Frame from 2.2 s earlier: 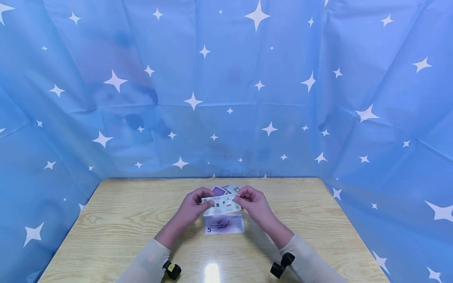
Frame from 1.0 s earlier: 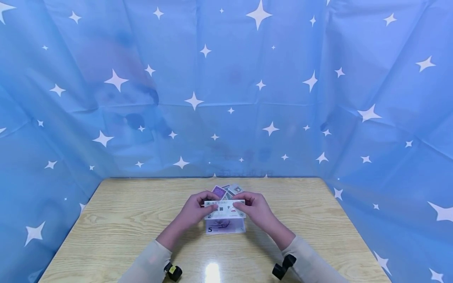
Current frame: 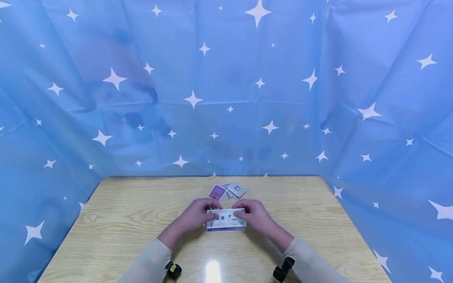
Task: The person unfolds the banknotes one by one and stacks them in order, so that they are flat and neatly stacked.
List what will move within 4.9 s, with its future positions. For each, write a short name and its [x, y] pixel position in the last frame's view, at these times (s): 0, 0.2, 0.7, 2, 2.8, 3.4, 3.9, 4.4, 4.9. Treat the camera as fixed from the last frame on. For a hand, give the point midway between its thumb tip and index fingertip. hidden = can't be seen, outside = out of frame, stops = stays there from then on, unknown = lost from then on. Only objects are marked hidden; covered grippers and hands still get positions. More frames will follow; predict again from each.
left hand: [226, 213] [226, 214] [225, 217] [223, 219] [223, 217] [232, 193] [239, 184] [241, 185] [241, 187]
right hand: [238, 212] [238, 212] [236, 215] [237, 218] [238, 214] [249, 196] [248, 189] [245, 193] [245, 193]

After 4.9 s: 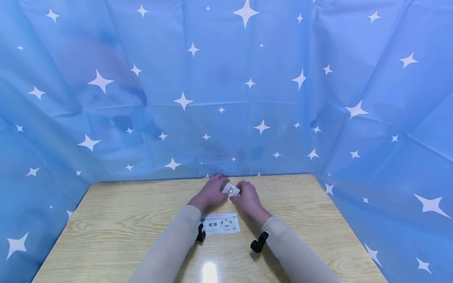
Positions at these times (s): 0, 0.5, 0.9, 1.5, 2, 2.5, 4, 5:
cream white banknote: [231, 190] [232, 190] [232, 188] [228, 196] [222, 206] [218, 203] [220, 208] [221, 209]
left hand: [234, 188] [236, 184] [236, 181] [231, 188] [225, 199] [220, 196] [223, 201] [224, 202]
right hand: [239, 193] [242, 189] [243, 186] [239, 191] [231, 199] stops

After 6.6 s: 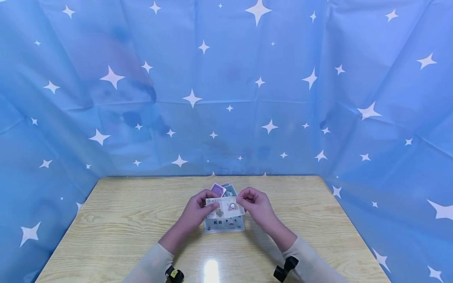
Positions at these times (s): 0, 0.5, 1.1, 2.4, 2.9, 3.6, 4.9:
cream white banknote: [225, 208] [225, 209] [226, 211] [226, 222] stops
left hand: [224, 201] [223, 202] [224, 204] [223, 215] [223, 213] [221, 216] [220, 209]
right hand: [243, 199] [241, 200] [240, 203] [237, 214] [237, 213] [237, 215] [236, 206]

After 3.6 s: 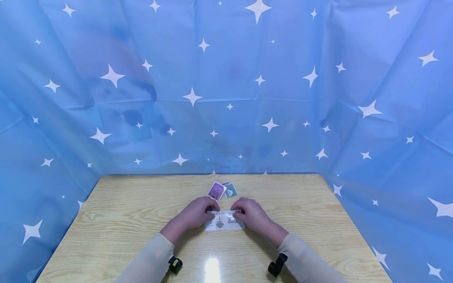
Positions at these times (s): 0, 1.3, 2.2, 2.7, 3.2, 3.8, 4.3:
left hand: [222, 214] [220, 207] [220, 191] [220, 192] [221, 189] [221, 187] [220, 184]
right hand: [237, 213] [236, 205] [227, 191] [225, 193] [225, 193] [226, 192] [230, 188]

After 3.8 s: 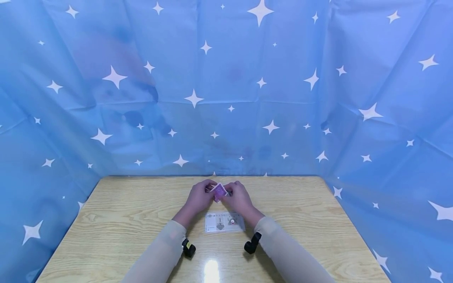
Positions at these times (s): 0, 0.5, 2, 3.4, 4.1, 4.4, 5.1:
magenta banknote: [219, 192] [220, 189] [218, 191] [221, 199] stops

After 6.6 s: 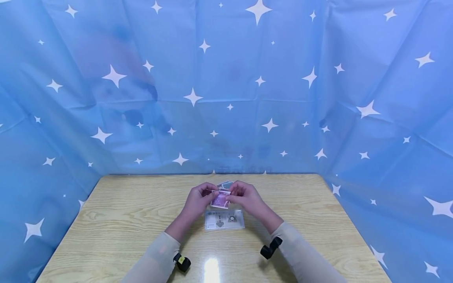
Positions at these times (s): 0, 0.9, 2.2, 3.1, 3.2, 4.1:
magenta banknote: [221, 199] [226, 200] [225, 205] [226, 215] [225, 216] [224, 220]
left hand: [224, 192] [224, 192] [219, 198] [220, 210] [220, 211] [219, 214]
right hand: [232, 196] [234, 196] [239, 199] [240, 209] [240, 210] [238, 213]

